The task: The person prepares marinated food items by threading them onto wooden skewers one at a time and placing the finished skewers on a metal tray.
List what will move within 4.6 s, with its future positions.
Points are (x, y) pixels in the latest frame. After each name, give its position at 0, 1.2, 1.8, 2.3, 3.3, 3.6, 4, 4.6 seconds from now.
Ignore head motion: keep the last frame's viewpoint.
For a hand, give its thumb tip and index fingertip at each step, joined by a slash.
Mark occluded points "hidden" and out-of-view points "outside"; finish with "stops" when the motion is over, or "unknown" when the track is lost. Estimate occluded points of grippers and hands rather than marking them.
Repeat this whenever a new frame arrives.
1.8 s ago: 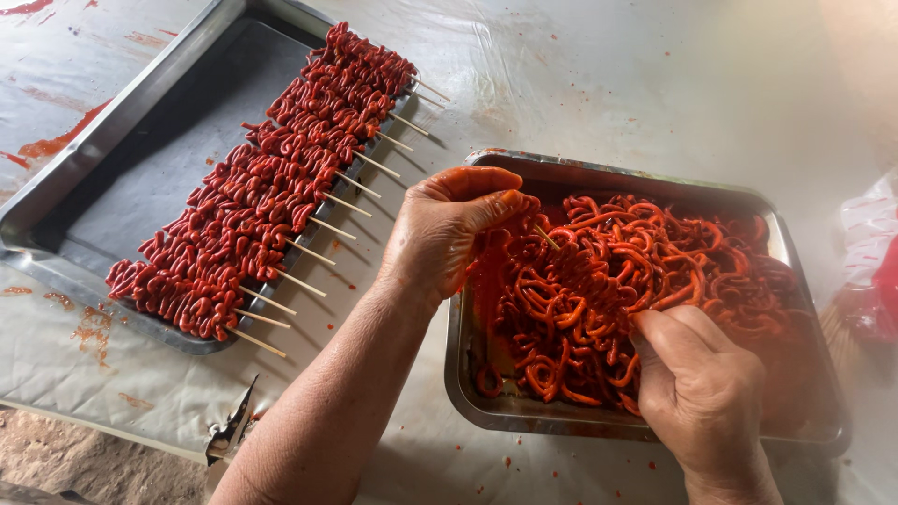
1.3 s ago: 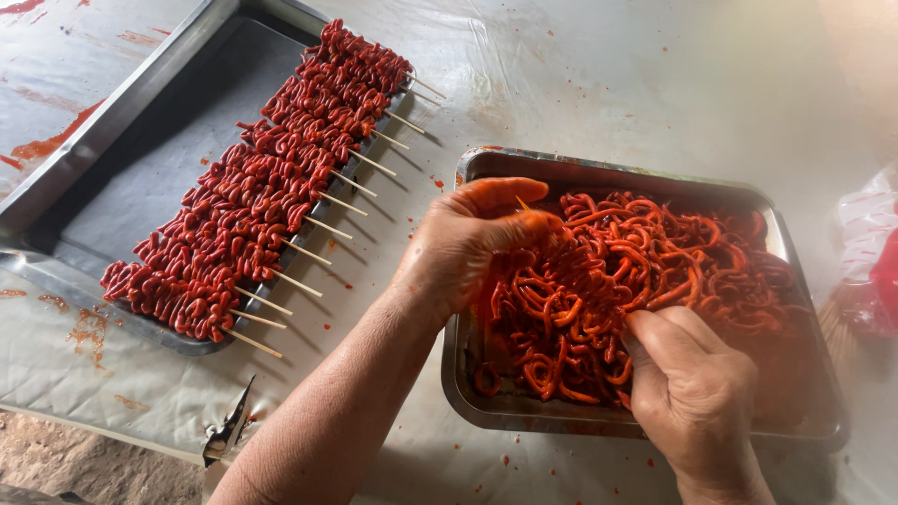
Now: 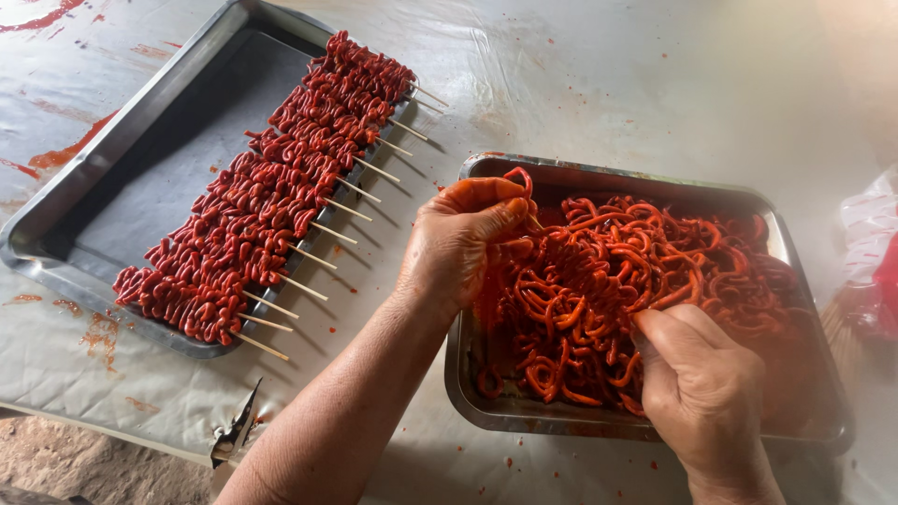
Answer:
wooden skewer loaded with red intestines: (582, 274) (580, 275) (579, 275) (584, 260) (580, 270) (580, 267) (579, 263) (635, 243)
left hand: (517, 201)/(519, 184) (504, 197)/(509, 188) (513, 206)/(513, 187) (521, 200)/(524, 212) (512, 194)/(523, 192) (528, 201)/(537, 196) (545, 215)/(556, 209) (497, 299)/(503, 300)
right hand: (646, 329)/(640, 315) (633, 328)/(638, 321) (637, 331)/(638, 320) (631, 326)/(639, 316) (639, 331)/(638, 318) (633, 332)/(635, 317) (624, 333)/(627, 321) (679, 317)/(694, 309)

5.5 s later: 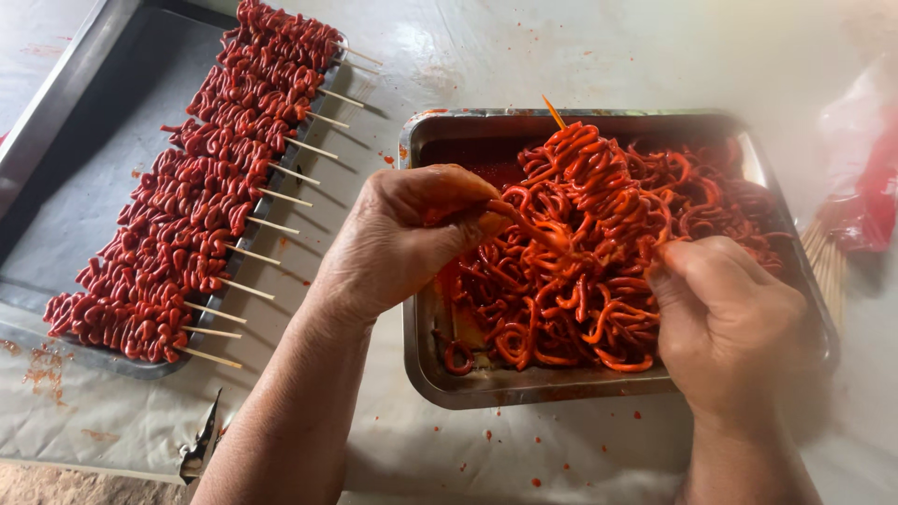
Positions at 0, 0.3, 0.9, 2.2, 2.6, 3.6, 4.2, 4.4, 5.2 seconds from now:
wooden skewer loaded with red intestines: (603, 187) (605, 179) (614, 177) (633, 169) (614, 187) (552, 235) (555, 220) (555, 222) (555, 228)
red marinated intestine strand: (519, 220) (523, 292) (525, 233) (493, 177) (510, 209) (460, 196) (474, 203) (485, 178) (489, 174)
left hand: (502, 223)/(507, 212) (493, 294)/(495, 286) (515, 249)/(529, 230) (422, 94)/(458, 83) (503, 202)/(511, 187) (458, 163)/(468, 143) (469, 157)/(487, 189) (460, 155)/(484, 167) (473, 165)/(491, 158)
right hand: (651, 262)/(667, 248) (655, 252)/(669, 244) (664, 253)/(673, 239) (679, 249)/(685, 238) (670, 260)/(679, 246) (632, 298)/(632, 286) (616, 293)/(624, 281) (621, 292)/(625, 281) (629, 295)/(625, 281)

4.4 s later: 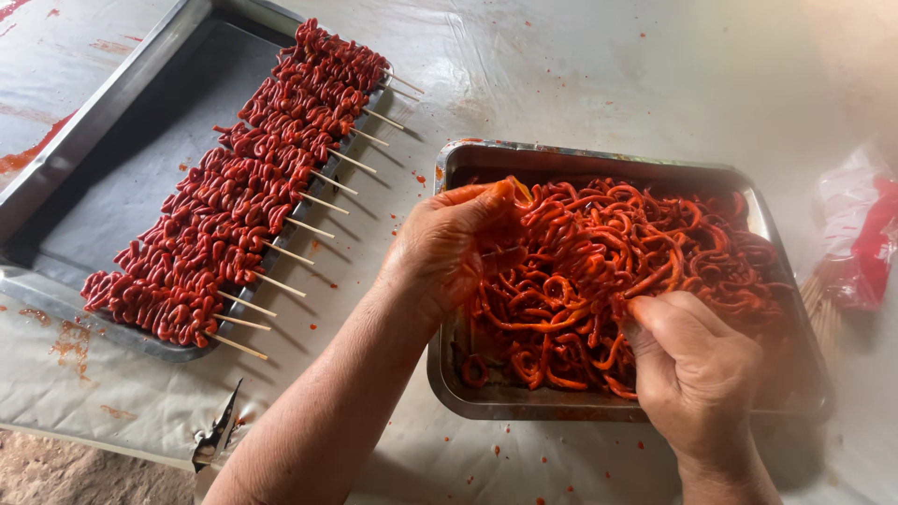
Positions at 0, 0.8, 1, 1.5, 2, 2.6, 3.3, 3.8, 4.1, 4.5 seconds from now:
left hand: (496, 183)/(514, 195) (509, 191)/(523, 188) (522, 199)/(534, 195) (509, 202)/(521, 188) (494, 191)/(497, 176) (494, 189)/(495, 176) (519, 194)/(537, 191) (506, 185)/(523, 208) (504, 191)/(515, 208) (498, 188)/(504, 174)

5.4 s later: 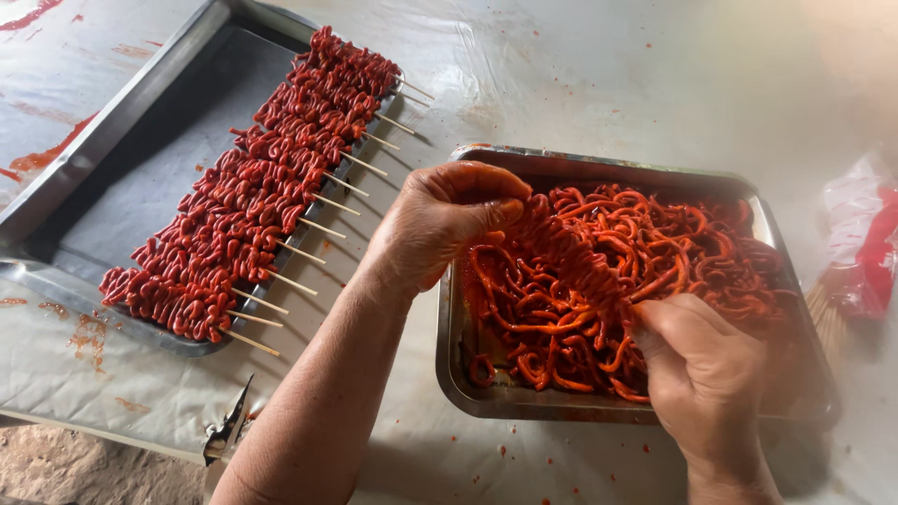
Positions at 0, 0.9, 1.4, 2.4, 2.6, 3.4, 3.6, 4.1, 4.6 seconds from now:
wooden skewer loaded with red intestines: (578, 257) (575, 258) (578, 250) (586, 236) (585, 241) (308, 246) (273, 261) (265, 270) (189, 286)
red marinated intestine strand: (533, 212) (524, 206) (538, 200) (544, 183) (545, 188) hidden hidden hidden hidden
left hand: (512, 204)/(523, 184) (511, 188)/(511, 175) (520, 195)/(532, 190) (517, 214)/(530, 223) (527, 224)/(541, 221) (525, 277)/(525, 272) (513, 274)/(513, 268) (486, 277)/(488, 266) (478, 277)/(476, 259)
right hand: (638, 323)/(640, 311) (641, 321)/(641, 310) (630, 319)/(634, 309) (629, 318)/(633, 310) (631, 319)/(638, 309) (367, 284)/(352, 282) (300, 290)/(287, 294) (294, 294)/(291, 286) (277, 278)/(273, 270)

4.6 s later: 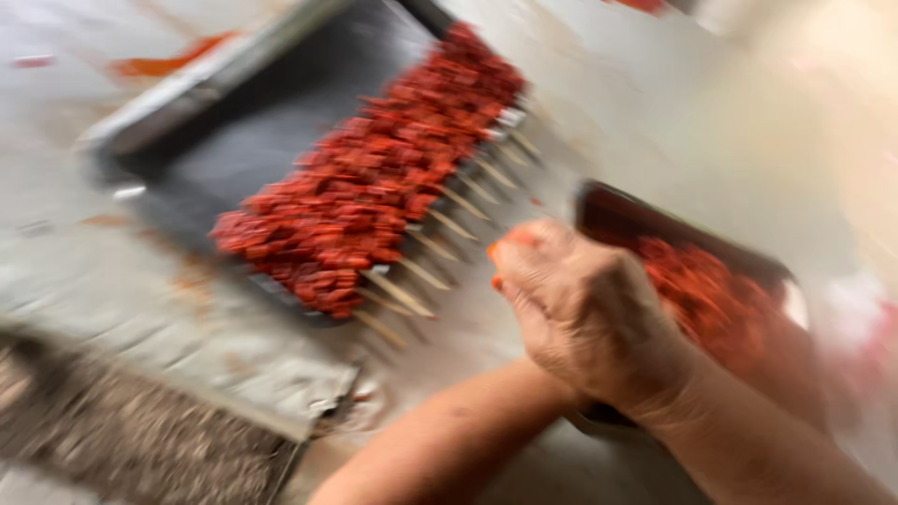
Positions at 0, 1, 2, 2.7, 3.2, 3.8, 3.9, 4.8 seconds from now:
thin wooden skewer: hidden hidden outside (796, 376) (737, 359) (738, 363) (739, 364) (738, 353)
red marinated intestine strand: hidden hidden (696, 309) (723, 320) (707, 290) (715, 304) (716, 306) (702, 282)
left hand: (599, 323)/(595, 304) (626, 330)/(618, 314) (694, 308)/(695, 301) (723, 312)/(718, 318) (704, 275)/(708, 277) (718, 291)/(717, 290) (719, 294)/(719, 296) (694, 276)/(704, 274)
right hand: (513, 284)/(513, 276) (852, 470)/(853, 460) outside (828, 420)/(832, 410) (772, 430)/(771, 411) (766, 427)/(767, 411) (763, 426)/(764, 410) (757, 411)/(760, 399)

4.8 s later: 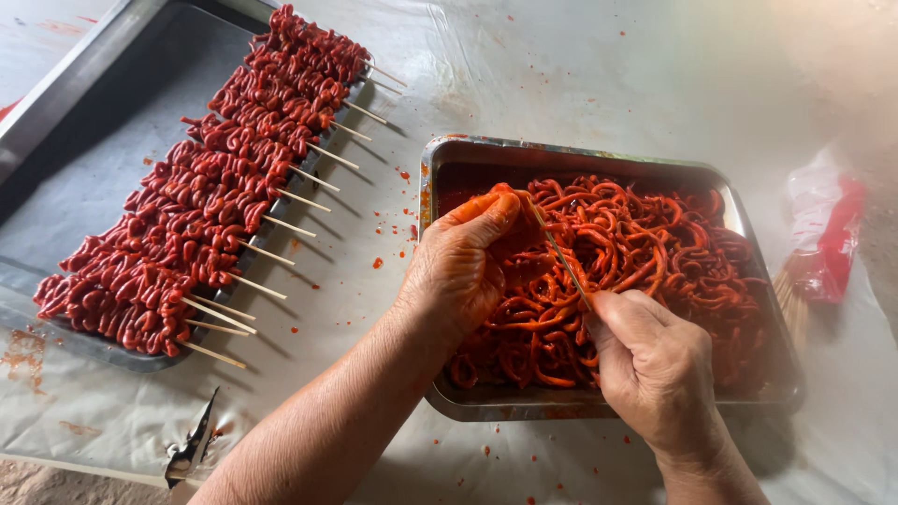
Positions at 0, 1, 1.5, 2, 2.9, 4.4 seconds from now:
thin wooden skewer: (564, 261) (564, 272) (564, 271) (559, 272) (553, 251) (724, 182)
red marinated intestine strand: (516, 202) (518, 214) (518, 211) (516, 214) (555, 236) (726, 214)
left hand: (503, 200)/(519, 193) (519, 206)/(527, 183) (506, 197)/(511, 188) (508, 200)/(513, 189) (543, 223)/(549, 223) (615, 301)/(617, 290)
right hand: (598, 311)/(592, 299) (593, 320)/(593, 308) (610, 323)/(596, 303) (614, 323)/(596, 304) (594, 308)/(584, 289) (735, 257)/(736, 253)

